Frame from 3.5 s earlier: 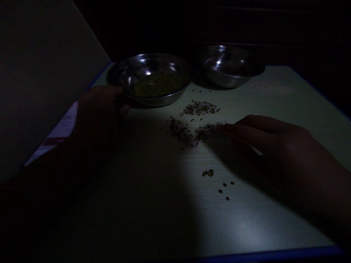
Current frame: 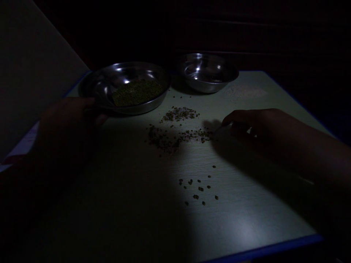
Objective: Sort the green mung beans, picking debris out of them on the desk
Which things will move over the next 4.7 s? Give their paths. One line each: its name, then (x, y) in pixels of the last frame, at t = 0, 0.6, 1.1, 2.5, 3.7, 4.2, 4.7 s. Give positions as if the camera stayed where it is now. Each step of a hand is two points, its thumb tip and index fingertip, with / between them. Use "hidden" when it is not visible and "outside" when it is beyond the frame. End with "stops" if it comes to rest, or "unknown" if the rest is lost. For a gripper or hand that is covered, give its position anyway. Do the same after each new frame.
small spoon: (220, 129) (223, 134) (221, 134) (216, 131) (214, 133) (205, 140) (203, 144)
right hand: (237, 128)/(215, 132) (240, 132)/(223, 139) (237, 133)/(215, 135) (226, 136)/(212, 140) (225, 141)/(209, 141) (218, 150)/(204, 150) (217, 150)/(202, 153)

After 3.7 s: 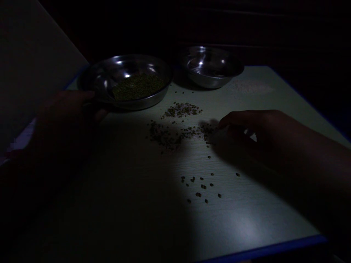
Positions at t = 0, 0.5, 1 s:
small spoon: (217, 130) (208, 138) (206, 141)
right hand: (229, 139)/(212, 139) (221, 148)/(207, 147) (221, 147)/(204, 150)

